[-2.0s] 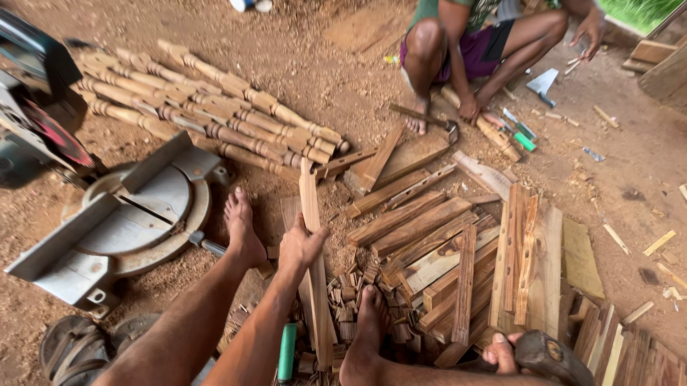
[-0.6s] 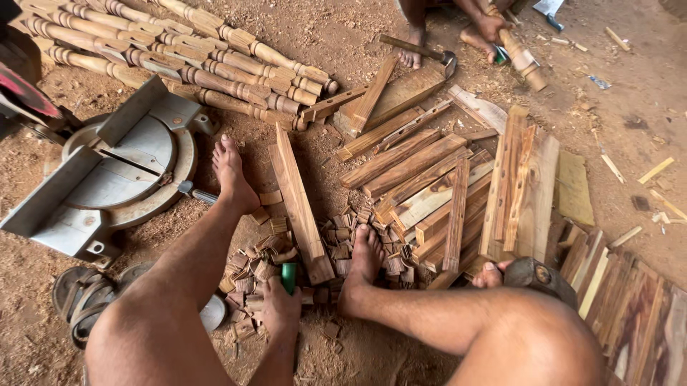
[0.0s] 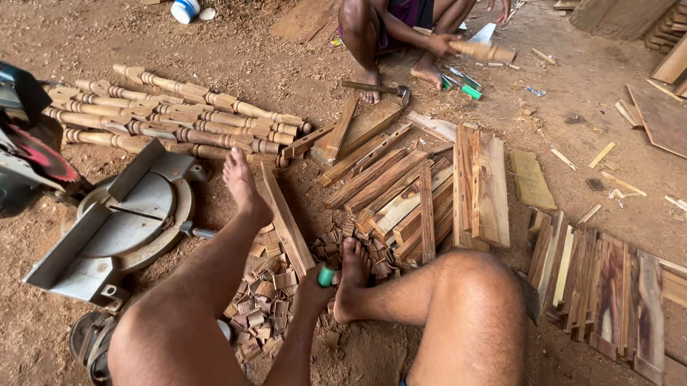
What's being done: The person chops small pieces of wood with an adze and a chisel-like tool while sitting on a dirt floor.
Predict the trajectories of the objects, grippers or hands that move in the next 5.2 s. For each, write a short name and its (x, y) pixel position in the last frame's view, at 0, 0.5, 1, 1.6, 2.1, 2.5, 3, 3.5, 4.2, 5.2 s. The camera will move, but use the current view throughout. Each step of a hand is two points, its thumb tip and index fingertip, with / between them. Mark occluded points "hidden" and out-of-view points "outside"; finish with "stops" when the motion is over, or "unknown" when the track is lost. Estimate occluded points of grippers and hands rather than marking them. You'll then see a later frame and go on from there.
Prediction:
green-handled chisel: (325, 277) (321, 284) (299, 224) (322, 210) (316, 210) (322, 204) (328, 225) (328, 231) (324, 228) (316, 233)
adze with dark handle: (528, 295) (538, 312) (509, 287) (499, 159) (460, 155) (454, 157) (448, 160) (446, 162) (411, 161) (353, 195)
left hand: (333, 292)/(323, 268) (331, 299)/(312, 270) (325, 214)/(314, 209) (344, 217)/(337, 213) (328, 221)/(327, 205) (335, 214)/(326, 193) (335, 238)/(339, 224) (332, 245)/(338, 231) (332, 242)/(333, 230) (328, 245)/(330, 231)
right hand: (350, 238)/(360, 244) (346, 244)/(354, 249) (398, 243)/(405, 248) (464, 156)/(469, 163) (424, 160)/(427, 167) (417, 165)/(424, 168) (410, 171)/(417, 172) (408, 174)/(414, 178) (378, 184)/(392, 193) (351, 209)/(355, 206)

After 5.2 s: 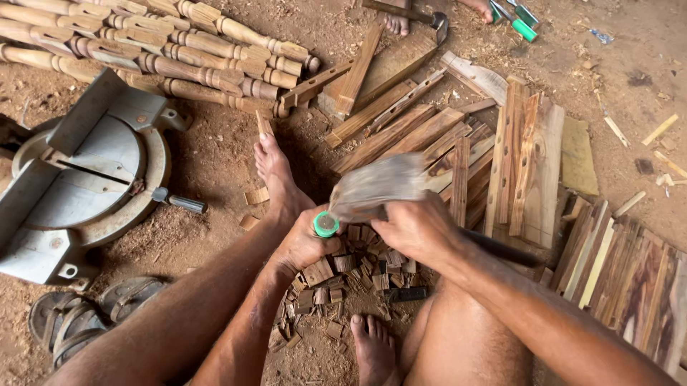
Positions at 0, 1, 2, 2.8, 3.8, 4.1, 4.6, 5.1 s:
green-handled chisel: (325, 225) (318, 236) (345, 219) (327, 223) (324, 221) (322, 217) (320, 224) (350, 228)
adze with dark handle: (381, 191) (352, 204) (464, 151) (365, 200) (353, 185) (388, 197) (351, 194) (431, 150)
left hand: (339, 243)/(343, 226) (337, 248)/(335, 231) (354, 238)/(358, 224) (343, 242)/(351, 219) (338, 242)/(345, 223) (337, 241)/(344, 221) (335, 238)/(344, 213) (355, 256)/(368, 241)
right hand: (377, 210)/(382, 205) (392, 217)/(388, 209) (409, 182)/(419, 187) (374, 206)/(380, 202) (367, 206)/(366, 198) (382, 190)/(383, 183) (378, 210)/(373, 204) (386, 185)/(395, 166)

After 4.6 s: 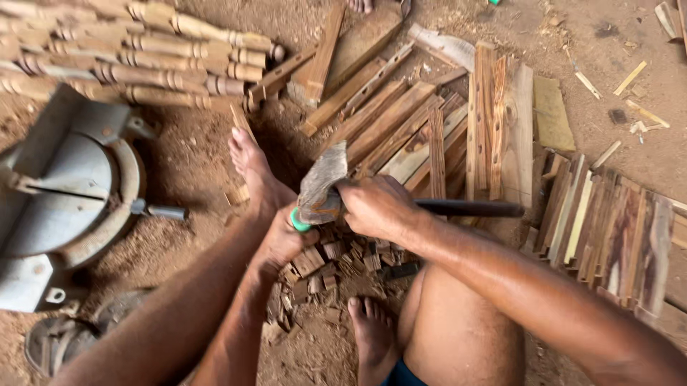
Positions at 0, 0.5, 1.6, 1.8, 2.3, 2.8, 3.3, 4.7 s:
green-handled chisel: (298, 221) (329, 222) (310, 207) (317, 212) (304, 216) (298, 219) (302, 218) (335, 261)
adze with dark handle: (325, 188) (398, 134) (412, 134) (397, 143) (348, 191) (332, 185) (342, 175) (336, 200)
left hand: (316, 233)/(322, 207) (338, 249)/(349, 233) (324, 229)/(325, 213) (326, 234)/(330, 214) (324, 237)/(330, 208) (316, 237)/(324, 210) (318, 235)/(319, 217) (338, 268)/(348, 253)
right hand: (355, 201)/(348, 195) (357, 175)/(364, 154) (364, 174)/(376, 169) (355, 185)/(361, 171) (352, 205)/(358, 197) (338, 204)/(337, 201) (346, 200)/(351, 199) (359, 195)/(358, 185)

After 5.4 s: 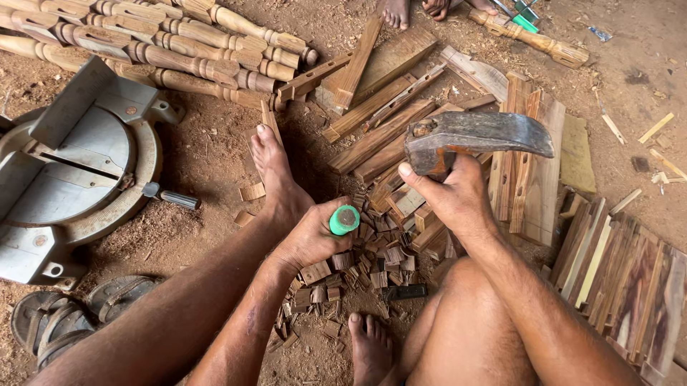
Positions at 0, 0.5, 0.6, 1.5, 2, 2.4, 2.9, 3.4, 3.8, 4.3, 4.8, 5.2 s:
green-handled chisel: (343, 221) (341, 219) (341, 219) (344, 219) (336, 212) (334, 215) (329, 221) (316, 225) (318, 226) (318, 226) (334, 243) (284, 212)
adze with dark handle: (456, 139) (445, 142) (444, 142) (424, 151) (406, 158) (398, 174) (409, 195) (358, 200) (357, 199) (363, 197) (362, 207) (448, 151)
left hand: (352, 240)/(354, 226) (347, 238)/(352, 226) (347, 238)/(352, 224) (349, 240)/(355, 224) (346, 235)/(348, 219) (343, 238)/(351, 216) (341, 245)/(346, 226) (336, 243)/(350, 215) (337, 244)/(347, 217) (335, 245)/(346, 217) (342, 258)/(348, 233) (316, 234)/(302, 208)
right hand: (403, 173)/(413, 167) (397, 177)/(406, 164) (396, 179)/(404, 163) (382, 192)/(389, 173) (372, 208)/(377, 182) (368, 212)/(371, 189) (379, 200)/(385, 191) (374, 217)/(378, 209) (381, 217)/(383, 210) (378, 207)/(380, 199) (372, 202)/(386, 201) (389, 173)/(402, 156)

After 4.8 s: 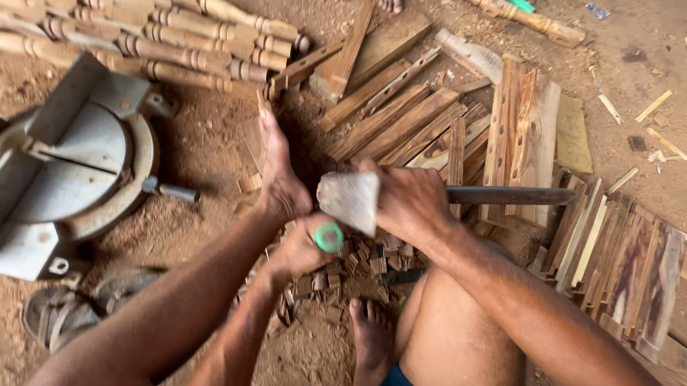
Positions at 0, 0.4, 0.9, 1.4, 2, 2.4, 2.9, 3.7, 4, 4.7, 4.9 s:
green-handled chisel: (327, 238) (272, 209) (254, 241) (256, 249) (258, 244) (284, 234) (294, 229) (297, 231) (293, 235) (265, 242) (255, 246)
adze with dark handle: (352, 200) (434, 139) (462, 122) (450, 125) (433, 139) (402, 204) (435, 211) (381, 202) (321, 209) (410, 160) (418, 158)
left hand: (336, 253)/(341, 227) (306, 229)/(291, 205) (287, 248)/(272, 229) (285, 259)/(278, 246) (286, 258)/(281, 244) (305, 251)/(303, 237) (315, 250)/(316, 230) (314, 248)/(314, 233) (311, 246)/(320, 222) (289, 254)/(287, 243) (287, 252)/(280, 241)
right hand: (362, 195)/(376, 193) (375, 165)/(388, 148) (402, 142)/(414, 150) (391, 149)/(406, 163) (375, 169)/(384, 158) (335, 204)/(334, 183) (345, 216)/(341, 207) (345, 200)/(341, 190) (354, 220)/(350, 214) (357, 199)/(357, 182) (363, 195)/(364, 177)

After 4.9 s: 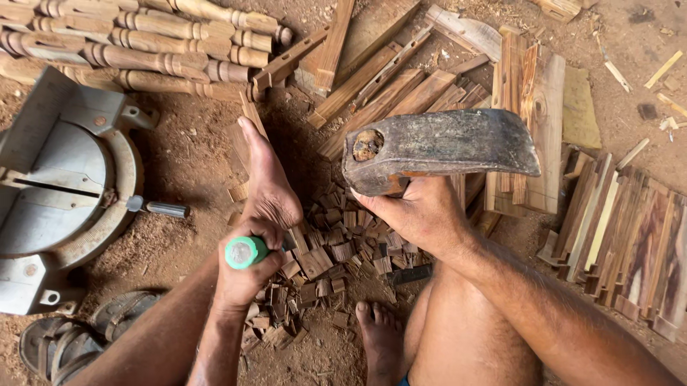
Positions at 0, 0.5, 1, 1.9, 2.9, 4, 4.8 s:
green-handled chisel: (246, 252) (253, 254) (261, 252) (271, 245) hidden (277, 238) (244, 246)
adze with dark handle: (419, 150) (417, 143) (393, 157) (313, 233) (337, 223) (305, 218) (400, 139)
left hand: (281, 255)/(272, 245) (286, 261)/(277, 249) (291, 262)/(285, 250) (310, 253)/(307, 235) (307, 254)/(311, 236) (309, 254)/(313, 234) (279, 249)/(268, 236)
right hand: (358, 195)/(358, 174) (360, 191)/(359, 173) (348, 206)/(347, 183) (322, 244)/(319, 225) (334, 224)/(332, 218) (337, 224)/(326, 217) (357, 186)/(362, 161)

